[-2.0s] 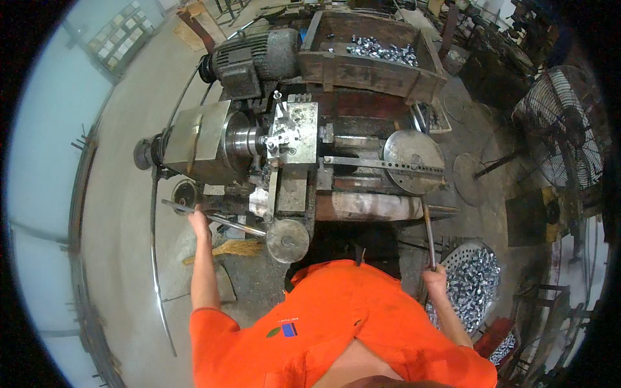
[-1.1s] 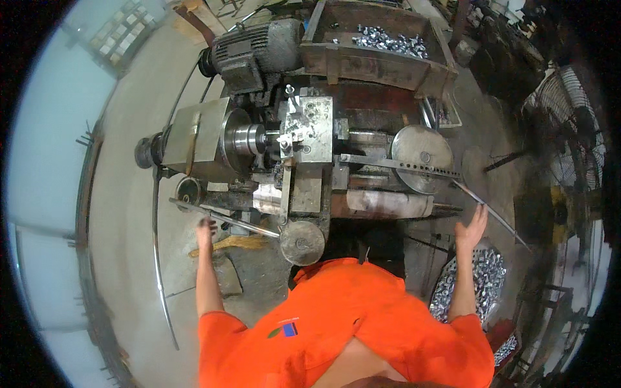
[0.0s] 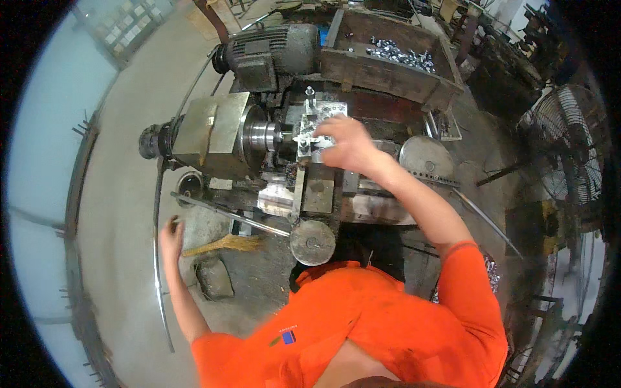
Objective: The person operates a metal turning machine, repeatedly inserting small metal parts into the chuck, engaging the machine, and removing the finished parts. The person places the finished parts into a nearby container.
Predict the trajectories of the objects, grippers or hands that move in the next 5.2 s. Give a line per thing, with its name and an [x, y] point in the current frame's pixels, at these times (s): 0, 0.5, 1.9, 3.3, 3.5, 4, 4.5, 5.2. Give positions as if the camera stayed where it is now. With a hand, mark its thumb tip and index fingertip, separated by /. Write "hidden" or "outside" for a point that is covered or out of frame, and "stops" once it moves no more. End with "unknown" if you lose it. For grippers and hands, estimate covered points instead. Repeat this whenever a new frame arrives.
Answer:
long steel chuck clamping lever: [157, 213] [150, 210] hidden hidden [172, 234] [172, 234] [175, 237] [147, 209]
small shiny metal part: hidden hidden hidden [466, 255] [444, 213] [290, 133] [288, 131] [296, 132]
left hand: [180, 224]/[176, 217] [153, 244]/[150, 250] [192, 225]/[180, 216] [247, 196]/[242, 195] [254, 201]/[250, 197] [168, 263]/[165, 262] [190, 267]/[182, 270] [144, 240]/[139, 239]
right hand: [327, 153]/[320, 136] [280, 154]/[282, 147] [429, 173]/[426, 160] [469, 261]/[468, 252] [457, 227]/[446, 221] [296, 144]/[294, 139] [279, 136]/[284, 134] [293, 141]/[291, 136]

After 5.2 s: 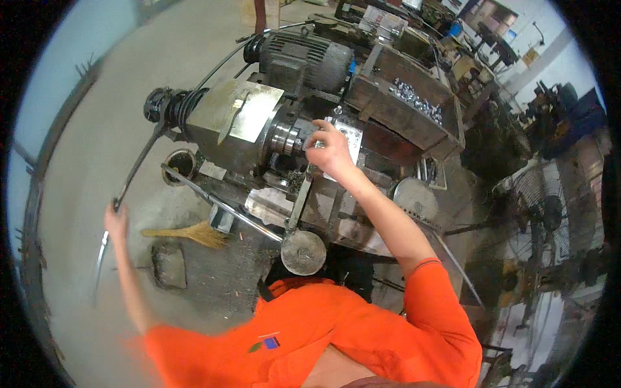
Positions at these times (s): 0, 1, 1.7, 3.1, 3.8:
straight steel carriage feed lever: [460, 269] [446, 274] [411, 279] [460, 264] [460, 264]
metal tool block carriage: [342, 143] [321, 150] [335, 151] stops
small shiny metal part: [307, 144] [292, 146] stops
left hand: [120, 204]/[115, 201] [181, 183]/[183, 188] [194, 180]/[193, 181] [214, 225]/[207, 220] [136, 206]/[127, 199]
right hand: [312, 151]/[311, 145] [445, 282]/[448, 283] [400, 307]/[402, 305] [403, 272]/[405, 263] [303, 159]/[304, 152]

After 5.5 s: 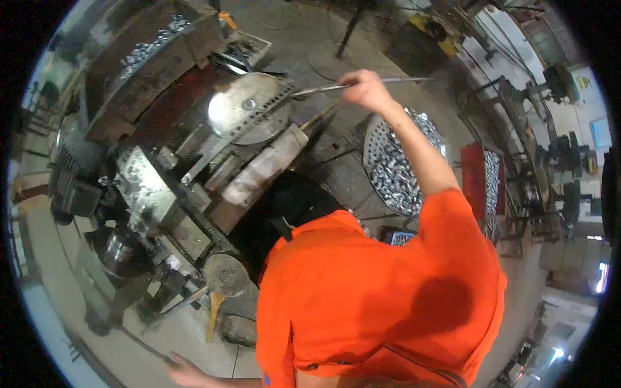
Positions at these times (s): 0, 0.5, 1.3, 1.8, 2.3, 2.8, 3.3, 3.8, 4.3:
long steel chuck clamping lever: [146, 345] [162, 356] [162, 356] [162, 356] [162, 356] [171, 350] [153, 364] [145, 357] [145, 357]
metal tool block carriage: [146, 186] [146, 186] [146, 186] [146, 186] [146, 186] [146, 186] [146, 186] [146, 186] [160, 168]
small shiny metal part: hidden [390, 145] [242, 187] [206, 212] [140, 202] [134, 204] [138, 201] [137, 211] [137, 211]
left hand: [167, 349]/[161, 353] [182, 277]/[175, 271] [190, 232]/[203, 226] [185, 240]/[201, 236] [160, 345]/[150, 346] [196, 356]/[196, 362] [171, 376]/[169, 378] [198, 304]/[192, 302] [157, 318]/[160, 317]
right hand: [343, 94]/[338, 85] [392, 155]/[393, 150] [269, 208]/[240, 203] [226, 245]/[199, 248] [144, 217]/[140, 215] [132, 224]/[129, 213] [133, 223]/[131, 216] [274, 116]/[267, 111] [382, 96]/[385, 91]

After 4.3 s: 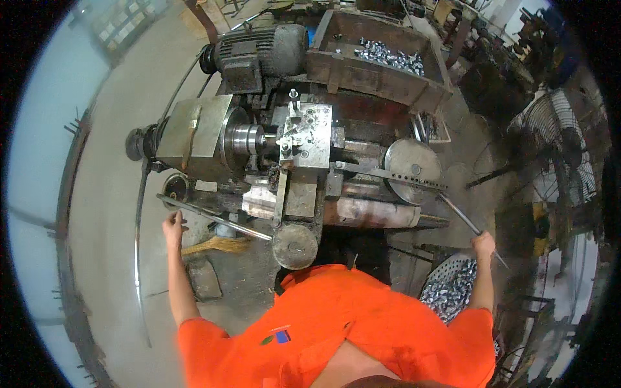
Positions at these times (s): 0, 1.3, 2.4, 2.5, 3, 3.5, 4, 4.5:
long steel chuck clamping lever: [139, 213] [139, 213] [139, 213] [139, 213] [139, 213] [130, 236] [155, 216] [155, 215]
small shiny metal part: [271, 140] [271, 140] [271, 140] [271, 140] [271, 140] [268, 138] [259, 141] [346, 68]
left hand: [179, 210]/[181, 212] [192, 201]/[195, 203] [228, 231]/[219, 229] [229, 231]/[220, 228] [141, 232]/[133, 227] [135, 247]/[132, 252] [172, 254]/[163, 258] [170, 247]/[159, 248]
right hand: [476, 240]/[481, 238] [472, 239]/[478, 232] [456, 234]/[469, 215] [459, 228]/[469, 210] [311, 144]/[300, 126] [266, 150]/[269, 146] [263, 157]/[268, 146] [349, 90]/[347, 81]

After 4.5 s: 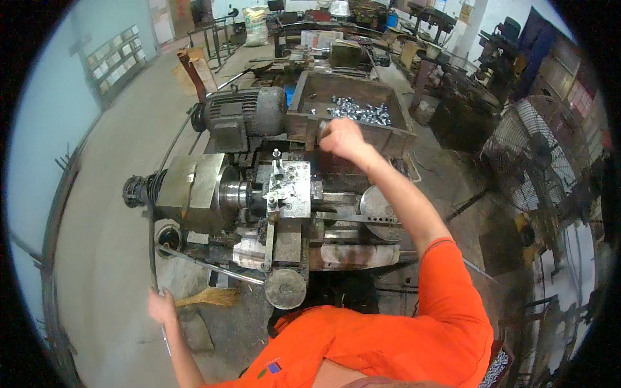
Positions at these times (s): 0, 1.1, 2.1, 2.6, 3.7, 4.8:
straight steel carriage feed lever: [470, 264] [470, 264] [470, 264] [470, 264] hidden [453, 254]
long steel chuck clamping lever: [152, 257] [156, 272] [156, 272] [156, 272] [153, 280] [136, 260]
small shiny metal part: hidden [447, 303] [368, 254] [306, 243] [261, 191] [258, 194]
left hand: [165, 290]/[154, 290] [240, 250]/[238, 246] [296, 237]/[295, 237] [303, 246]/[297, 257] [151, 309]/[147, 309] [203, 276]/[201, 272]
right hand: [327, 147]/[325, 139] [443, 308]/[447, 305] [376, 276]/[366, 260] [317, 269]/[304, 257] [260, 198]/[266, 193] [428, 240]/[428, 227]

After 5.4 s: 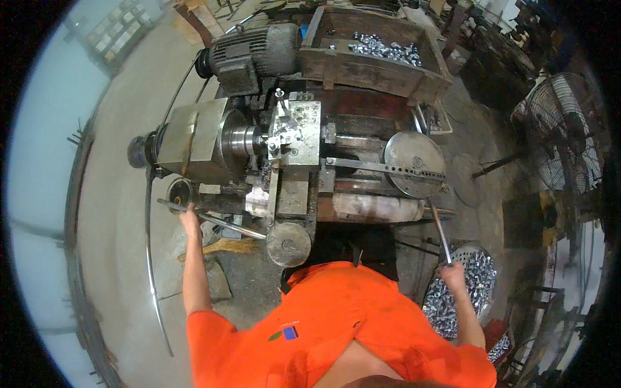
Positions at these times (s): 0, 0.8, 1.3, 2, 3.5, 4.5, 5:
straight steel carriage feed lever: [444, 242] [460, 232] [482, 220] stops
long steel chuck clamping lever: [147, 219] [147, 219] [147, 219] [147, 219] [160, 211] [161, 221] [162, 226]
left hand: [190, 200]/[190, 202] [193, 201]/[196, 208] [214, 224]/[207, 225] [233, 231]/[224, 229] [176, 253]/[169, 260] [207, 209]/[206, 207] [234, 204]/[233, 197]
right hand: [441, 271]/[444, 270] [464, 250]/[471, 243] [442, 234]/[457, 214] [420, 211]/[420, 198] [259, 154]/[261, 147] [452, 200]/[451, 189] [451, 272]/[458, 269]

